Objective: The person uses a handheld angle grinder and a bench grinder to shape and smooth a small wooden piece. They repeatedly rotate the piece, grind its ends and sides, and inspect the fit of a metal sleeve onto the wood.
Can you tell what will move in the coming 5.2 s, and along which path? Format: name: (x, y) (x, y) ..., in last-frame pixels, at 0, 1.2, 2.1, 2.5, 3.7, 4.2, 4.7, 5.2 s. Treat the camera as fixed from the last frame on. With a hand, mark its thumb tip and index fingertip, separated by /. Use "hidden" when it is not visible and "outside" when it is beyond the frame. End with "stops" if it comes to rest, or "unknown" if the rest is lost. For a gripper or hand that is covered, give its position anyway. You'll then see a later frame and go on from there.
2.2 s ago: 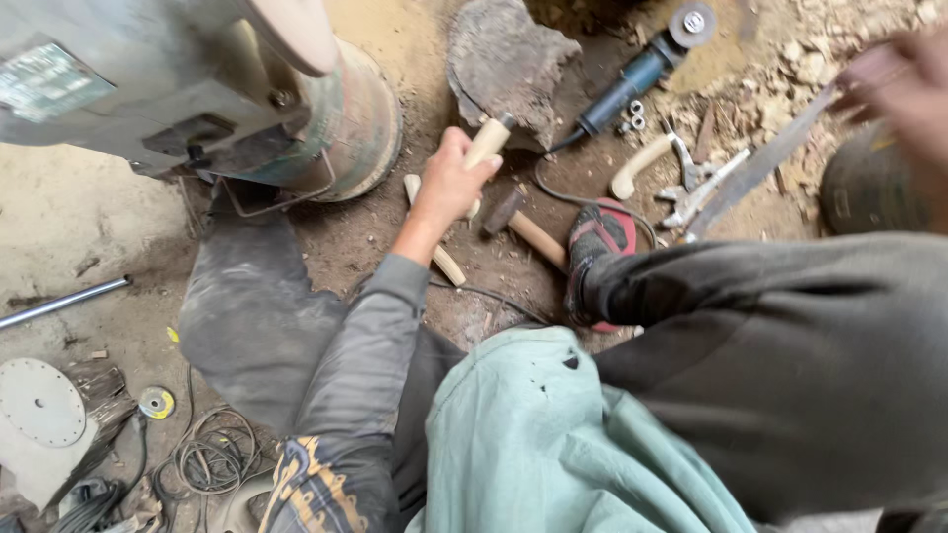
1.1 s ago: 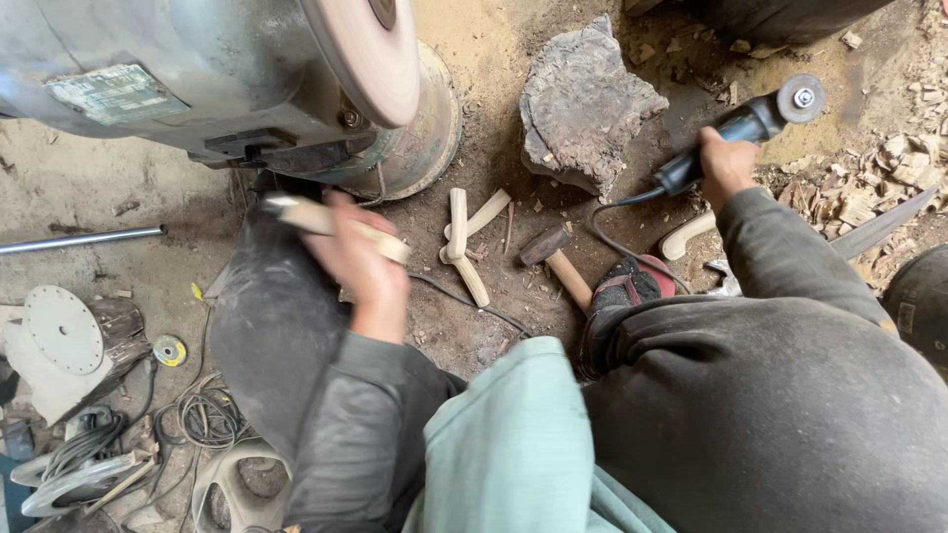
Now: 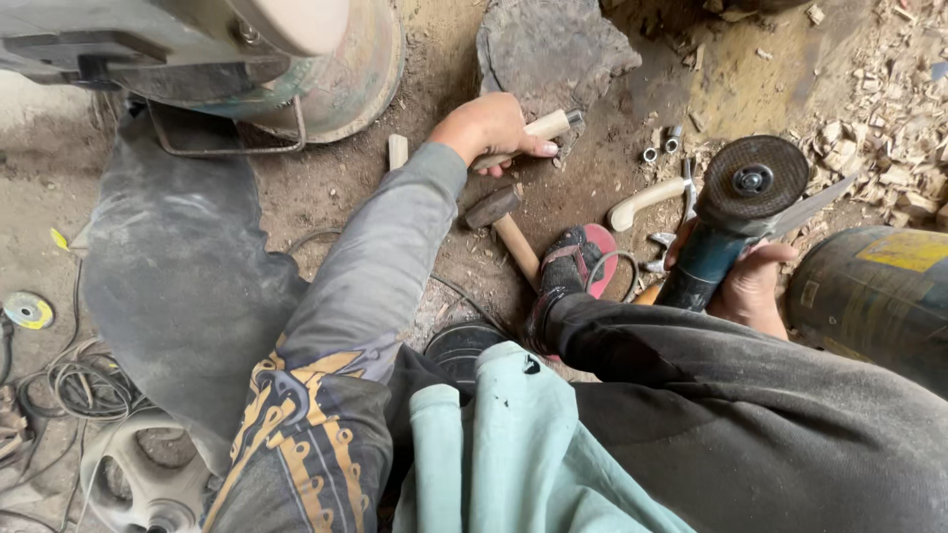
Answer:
blue handheld angle grinder: (718, 234) (661, 204) (637, 186) (634, 186) stops
left hand: (551, 147)/(515, 149) (557, 145)/(534, 137) (552, 150)/(540, 157) stops
right hand: (799, 242)/(705, 219) (705, 203)/(667, 194) (660, 168)/(646, 163) (657, 167)/(646, 163) (652, 164)/(646, 150) (646, 172)/(640, 161) (655, 165)/(643, 158) (653, 158)/(636, 154)

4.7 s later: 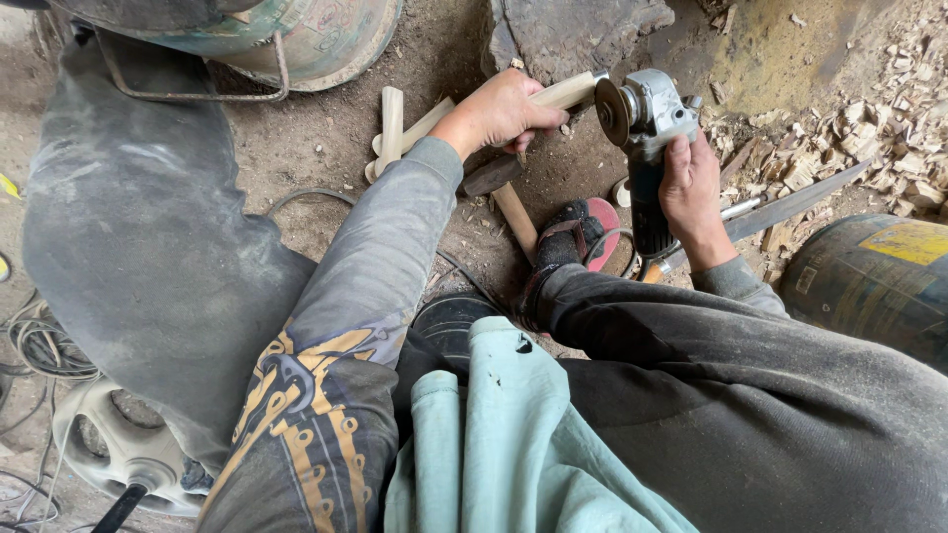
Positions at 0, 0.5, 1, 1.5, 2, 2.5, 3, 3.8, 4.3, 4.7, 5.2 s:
curved wooden handle with metal sleeve: (550, 98) (546, 101) (546, 99) (546, 106) (548, 109) (553, 112) (555, 104) (633, 123) (621, 125) (554, 124) (500, 158)
blue handheld angle grinder: (650, 157) (650, 159) (650, 160) (649, 163) (648, 157) (644, 145) (716, 114) (704, 119) (714, 125) stops
left hand: (564, 120)/(548, 129) (563, 121)/(548, 128) (557, 121)/(542, 106) (552, 120)/(539, 106) (548, 124)/(531, 107) (537, 108)/(530, 106) (558, 127)/(539, 99) (654, 147)/(633, 103) (645, 147)/(628, 113) (595, 130)/(579, 119) (544, 163)/(522, 172)
right hand: (678, 140)/(658, 132) (679, 133)/(653, 127) (679, 132)/(653, 130) (678, 133)/(652, 138) (678, 126)/(653, 135) (677, 112)/(650, 124) (778, 106)/(704, 107) (647, 144)/(674, 150) (680, 150)/(694, 167) (655, 237)/(667, 238) (596, 226)/(610, 217)

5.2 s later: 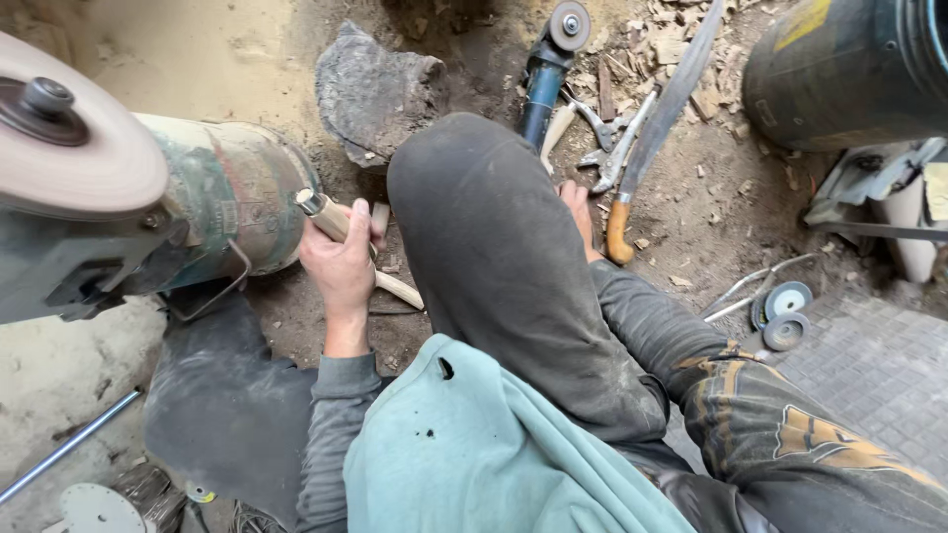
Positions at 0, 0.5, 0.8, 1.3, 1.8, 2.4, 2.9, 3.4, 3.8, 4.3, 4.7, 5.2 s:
curved wooden handle with metal sleeve: (332, 221) (291, 263) (307, 312) (276, 328) (275, 304) (252, 301) (261, 329) (249, 406) (240, 419) (193, 442) (234, 429) (249, 424)
hammer with wooden handle: (381, 222) (403, 248) (415, 263) (533, 119) (276, 466) (289, 340) (318, 391) (457, 263) (430, 270) (340, 385) (329, 516) (317, 402)
left hand: (361, 203)/(359, 217) (322, 252)/(313, 253) (330, 292)/(314, 291) (297, 314)/(289, 306) (288, 292)/(271, 303) (264, 284)/(246, 303) (293, 319)/(266, 329) (131, 400)/(224, 359) (149, 422)/(237, 362) (220, 435)/(182, 441) (271, 424)/(243, 420) (282, 421)/(281, 420)
right hand: (542, 204)/(550, 189) (446, 238)/(450, 222) (430, 228)/(435, 214) (528, 190)/(537, 175) (380, 361)/(382, 330) (391, 294)/(405, 267) (352, 337)/(367, 325) (438, 244)/(465, 254) (410, 247)/(438, 261) (362, 355)/(368, 350) (319, 433)/(307, 398) (359, 390)/(376, 368)

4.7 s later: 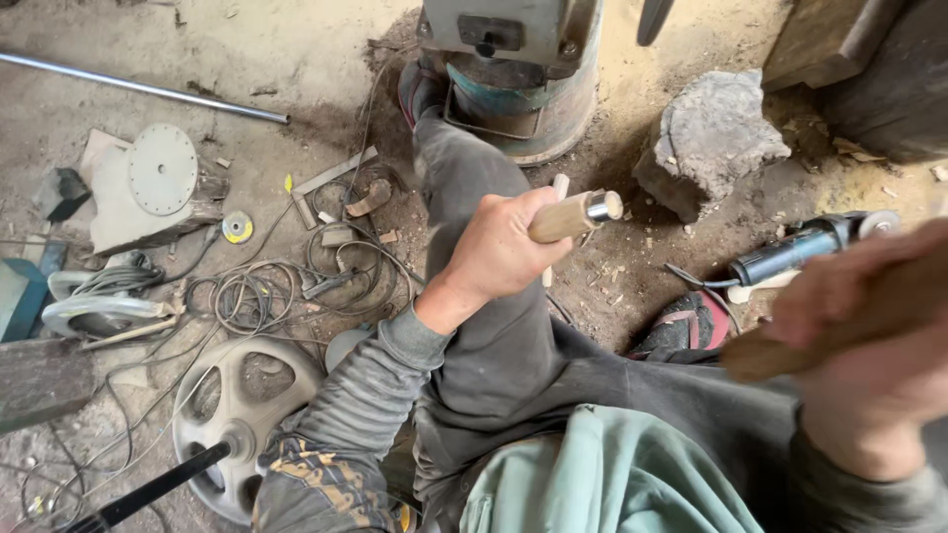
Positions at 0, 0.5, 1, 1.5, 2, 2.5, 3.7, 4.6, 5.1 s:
curved wooden handle with metal sleeve: (560, 221) (566, 229) (580, 248) (578, 240) (601, 222) (581, 224) (635, 239) (727, 266) (725, 179)
hammer with wooden handle: (859, 308) (836, 249) (681, 276) (675, 274) (651, 290) (641, 278) (609, 307) stops
left hand: (586, 243)/(577, 221) (597, 248)/(581, 249) (611, 253)/(608, 223) (601, 233)/(604, 206) (618, 239)/(608, 198) (582, 165)/(612, 184) (621, 196)/(633, 183) (725, 214)/(745, 204) (664, 168)/(666, 153)
right hand: (780, 268)/(750, 245) (836, 272)/(778, 276) (678, 297)/(682, 303) (676, 286)/(665, 259) (634, 269)/(631, 276) (631, 271)/(626, 278) (616, 255)/(630, 217) (712, 239)/(699, 239) (769, 200)/(751, 182)

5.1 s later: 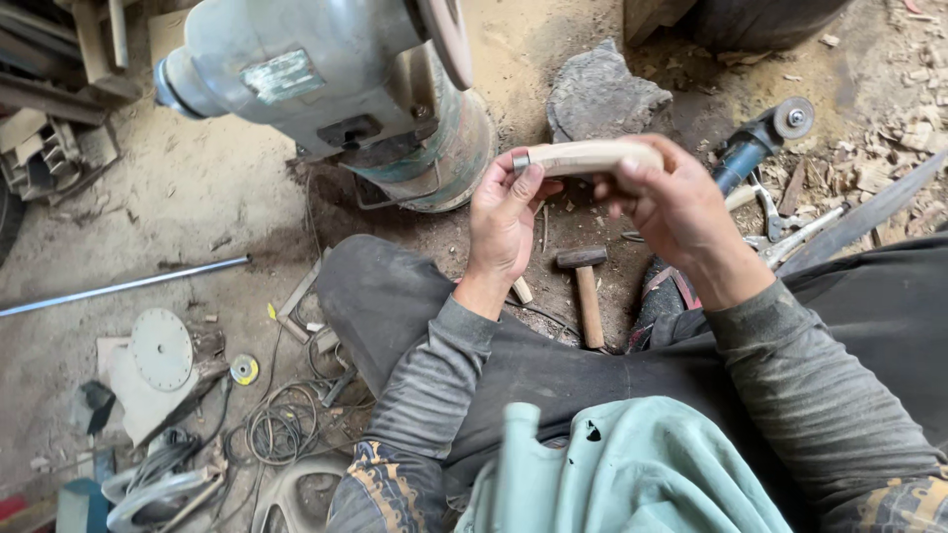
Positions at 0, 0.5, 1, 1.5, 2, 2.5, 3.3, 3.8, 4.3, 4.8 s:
curved wooden handle with metal sleeve: (588, 155) (611, 154) (619, 169) (606, 164) (599, 147) (553, 161) (505, 118) (501, 103) (493, 83) (489, 68)
left hand: (533, 168)/(534, 152) (587, 211)/(562, 181) (624, 243)/(594, 203) (599, 227)/(592, 202) (521, 165)/(505, 150) (348, 129)/(371, 149) (535, 172)/(531, 179) (524, 159)/(533, 173) (504, 139)/(522, 141) (492, 120)/(511, 116)
right hand: (626, 161)/(613, 148) (665, 117)/(638, 100) (650, 124)/(620, 107) (642, 113)/(619, 106) (623, 110)/(614, 86) (569, 125)/(553, 92) (494, 76)/(494, 58) (490, 45)/(491, 42) (490, 25)/(499, 38) (491, 21)/(505, 30)

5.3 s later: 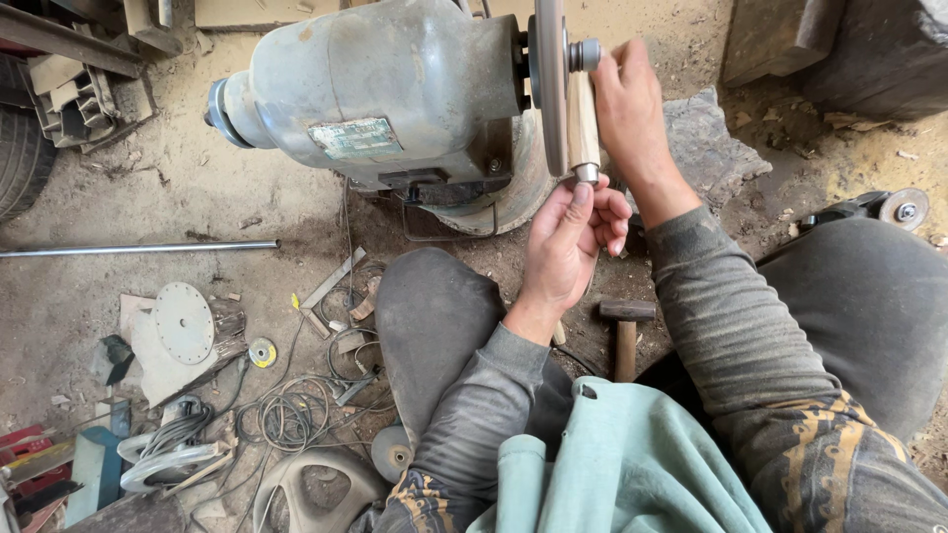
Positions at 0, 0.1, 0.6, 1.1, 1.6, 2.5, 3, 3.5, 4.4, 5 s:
curved wooden handle with metal sleeve: (582, 116) (581, 129) (631, 190) (609, 186) (598, 166) (584, 116) (584, 108) (606, 115) (639, 197) (689, 229)
left hand: (576, 189)/(604, 185) (571, 193)/(603, 198) (614, 271)/(602, 254) (615, 268)/(618, 261) (594, 240)/(615, 245) (594, 188)/(608, 197) (589, 175)/(606, 188) (609, 187)/(617, 197) (649, 228)/(650, 222) (709, 296)/(679, 237)
right hand: (603, 54)/(610, 67) (603, 70)/(609, 81) (674, 131)/(639, 116) (653, 114)/(628, 127) (636, 102)/(625, 110) (620, 43)/(595, 66) (628, 40)/(600, 62) (654, 48)/(626, 57) (700, 237)/(694, 213) (728, 195)/(683, 180)

